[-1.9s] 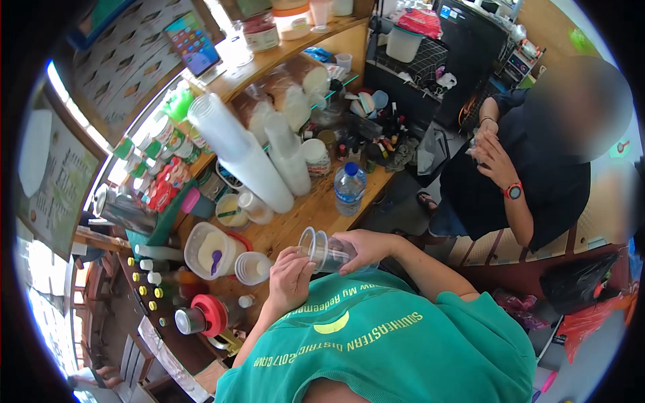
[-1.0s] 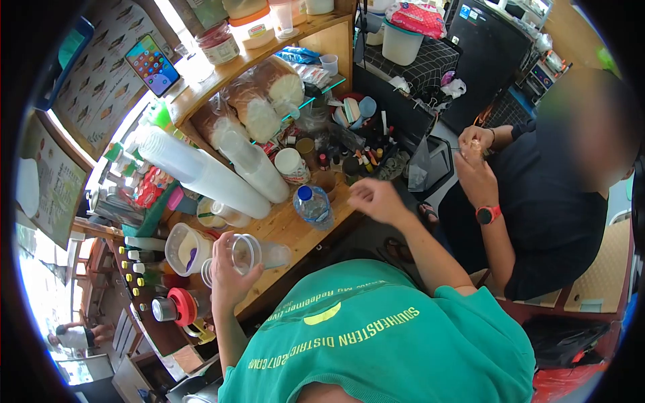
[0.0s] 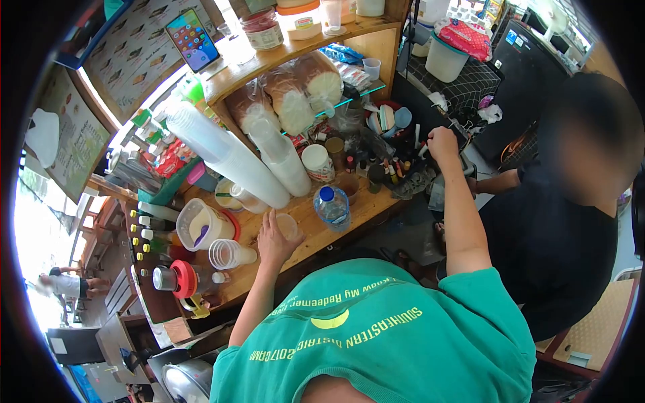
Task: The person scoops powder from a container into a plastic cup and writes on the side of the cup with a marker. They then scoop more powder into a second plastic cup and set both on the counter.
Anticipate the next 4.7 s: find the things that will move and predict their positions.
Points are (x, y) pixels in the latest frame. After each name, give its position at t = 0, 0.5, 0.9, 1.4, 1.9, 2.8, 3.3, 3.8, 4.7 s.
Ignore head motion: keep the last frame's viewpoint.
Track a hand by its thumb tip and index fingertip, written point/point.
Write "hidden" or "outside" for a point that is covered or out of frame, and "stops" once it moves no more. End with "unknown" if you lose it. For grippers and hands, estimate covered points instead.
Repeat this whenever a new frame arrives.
nested pair of clear plastic cups: (285, 228) (282, 231) (282, 231) (282, 231) (282, 231) (277, 232) (256, 231) (246, 268) (223, 288)
white marker: (423, 149) (408, 118) (227, 236) (187, 248) (183, 256) (186, 290) (179, 281) (173, 287) (149, 313)
black marker cap: hidden (441, 126) (285, 213) (229, 226) (263, 53) (254, 56) stops
left hand: (302, 234)/(271, 207) (284, 236)/(249, 207) (244, 227)/(264, 217) (184, 224)/(205, 236) (167, 248)/(177, 252) (173, 285)/(185, 272) (181, 272)/(189, 264) (179, 279)/(192, 270) (164, 309)/(169, 286)
right hand: (431, 139)/(431, 135) (443, 130)/(446, 121) (289, 208)/(284, 201) (230, 230)/(222, 218) (245, 62)/(261, 61) (272, 243)/(269, 210) (255, 235)/(258, 195) (216, 239)/(213, 230) (209, 286)/(206, 262)

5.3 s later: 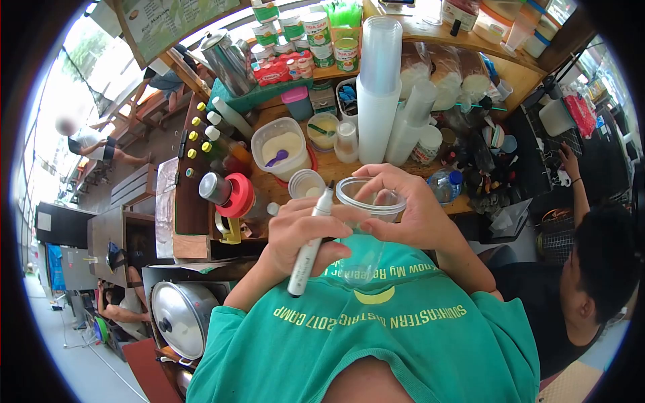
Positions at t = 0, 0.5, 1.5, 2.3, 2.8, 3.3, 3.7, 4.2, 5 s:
nested pair of clear plastic cups: (367, 224) (368, 228) (372, 224) (376, 222) (381, 222) stops
white marker: (310, 241) (292, 215) (299, 205) (311, 214) (315, 212) (307, 208) (308, 215) (310, 218) (312, 219)
left hand: (342, 259)/(337, 220) (325, 204)/(328, 193) (359, 181)/(350, 183) (371, 185)/(360, 186) (375, 184)/(364, 188) (366, 183)/(355, 190) (368, 189)/(354, 195) (372, 193)/(358, 198) (375, 194)/(361, 198)
right hand: (365, 224)/(365, 198) (396, 198)/(398, 201) (408, 182)/(396, 194) (412, 185)/(404, 195) (415, 183)/(405, 197) (420, 187)/(410, 198) stops

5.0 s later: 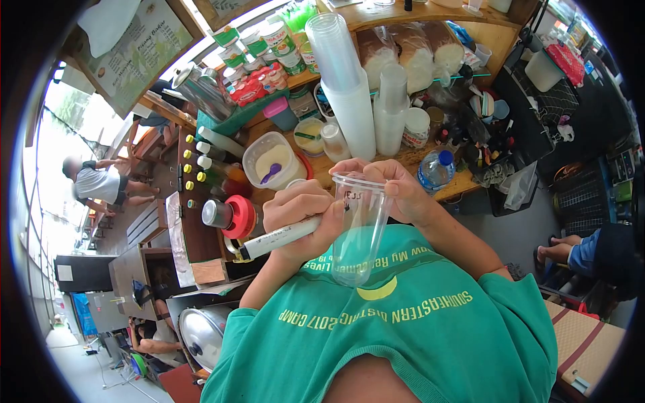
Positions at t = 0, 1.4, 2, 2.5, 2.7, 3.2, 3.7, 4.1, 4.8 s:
nested pair of clear plastic cups: (360, 228) (365, 235) (387, 223) (466, 223) (455, 235) (436, 253) (380, 290) (340, 295) (311, 296)
white marker: (284, 236) (300, 244) (295, 210) (342, 223) (380, 249) (383, 292) (320, 313) (298, 315) (222, 329)
left hand: (343, 199)/(329, 206) (363, 210)/(349, 216) (353, 214)/(338, 190) (383, 197)/(380, 181) (411, 225)/(403, 208) (406, 265)/(393, 276) (339, 283)/(320, 301) (309, 286)/(294, 302) (214, 317)/(233, 289)
right hand: (391, 181)/(386, 194) (399, 189)/(369, 202) (423, 177)/(412, 189) (483, 238)/(445, 173) (464, 249)/(421, 188) (428, 234)/(385, 206) (369, 258)/(343, 240) (340, 287)/(321, 250) (309, 274)/(273, 245)

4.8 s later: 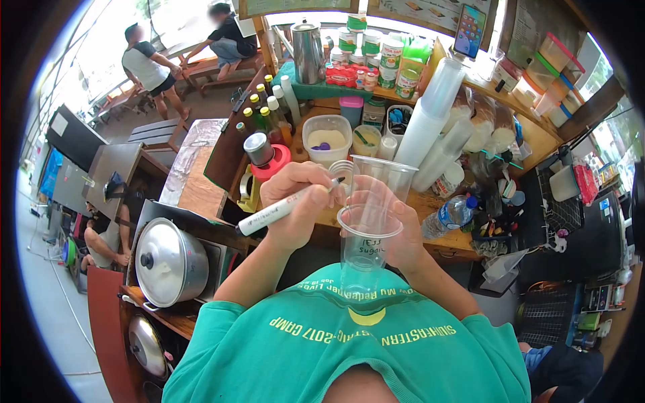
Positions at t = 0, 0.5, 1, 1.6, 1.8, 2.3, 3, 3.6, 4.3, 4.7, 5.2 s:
nested pair of clear plastic cups: (371, 227) (356, 232) (343, 238) (339, 235) (340, 233) (343, 230) (348, 228) (336, 231) (340, 237) (343, 239) (344, 241)
white marker: (282, 208) (273, 208) (258, 222) (258, 221) (261, 226) (266, 220) (262, 207) (249, 201) (257, 220) (257, 230) (262, 233)
left hand: (300, 183)/(320, 178) (331, 172)/(325, 177) (319, 182)/(306, 187) (320, 177)/(308, 186) (325, 179)/(311, 186) (328, 174)/(320, 180) (315, 176)/(305, 183) (304, 186)/(294, 184) (318, 185)/(307, 191) (324, 192)/(309, 200) (330, 197)/(314, 204)
right hand: (396, 197)/(356, 174) (382, 210)/(343, 177) (363, 214)/(329, 177) (360, 212)/(326, 175) (361, 210)/(328, 172) (364, 207)/(332, 170) (374, 209)/(338, 173) (364, 207)/(322, 176) (368, 211)/(324, 179) stops

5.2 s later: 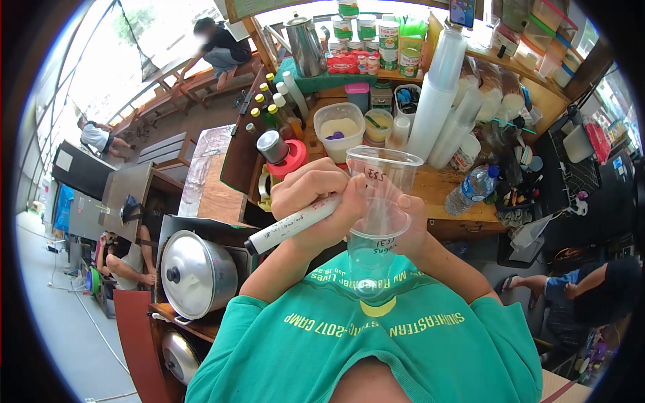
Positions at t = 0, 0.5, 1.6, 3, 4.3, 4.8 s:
nested pair of clear plastic cups: (378, 222) (379, 222) (380, 216) (411, 188) (422, 178) (422, 178)
white marker: (294, 224) (299, 225) (307, 214) (275, 228) (312, 221) (342, 216)
left hand: (360, 176)/(345, 185) (364, 177)/(350, 184) (379, 173)/(361, 177) (300, 204)/(297, 214) (300, 202)/(328, 211) (334, 196)/(356, 215)
right hand: (403, 190)/(351, 161) (405, 192)/(353, 162) (405, 183)/(355, 153) (404, 178)/(422, 154) (500, 78)/(509, 76) (496, 52)/(500, 54)

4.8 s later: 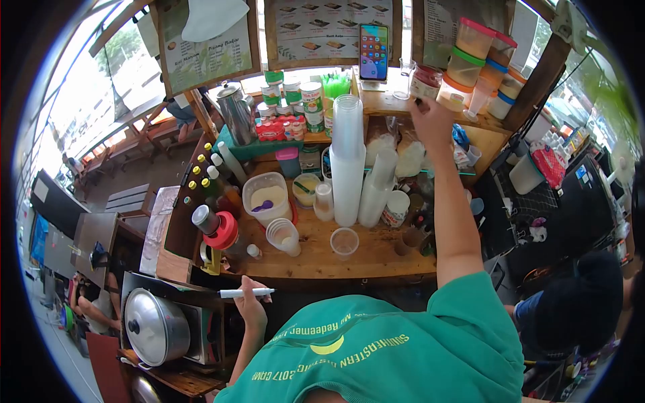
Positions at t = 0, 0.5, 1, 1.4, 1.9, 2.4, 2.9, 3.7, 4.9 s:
nested pair of clear plastic cups: (344, 243) (344, 243) (344, 243) (344, 243) (344, 243) (344, 243) (344, 243) (344, 242) (393, 274)
white marker: (247, 292) (294, 246) (347, 240) (353, 271) (468, 228) (486, 237) hidden hidden hidden
black marker cap: (418, 102) (359, 222) (376, 243) (378, 273) hidden hidden hidden hidden hidden
stack of plastic cups with powder: (283, 237) (283, 237) (283, 237) (283, 237) (283, 237) (283, 237) (283, 237) (289, 237) (370, 225)
left hand: (238, 276)/(261, 290) (310, 228)/(312, 244) (373, 228)/(365, 240) (384, 265)/(371, 263) (371, 281)/(370, 259) (370, 280)/(365, 268) (371, 281)/(363, 273) (279, 236)/(278, 231) (281, 194)/(277, 192)
right hand: (408, 104)/(416, 104) (368, 219)/(358, 218) (385, 235)/(376, 240) (382, 250)/(379, 273) (482, 232)/(483, 234) (491, 232)/(495, 232) (482, 227)/(486, 228) (361, 237)/(369, 237) (408, 288)/(386, 254)

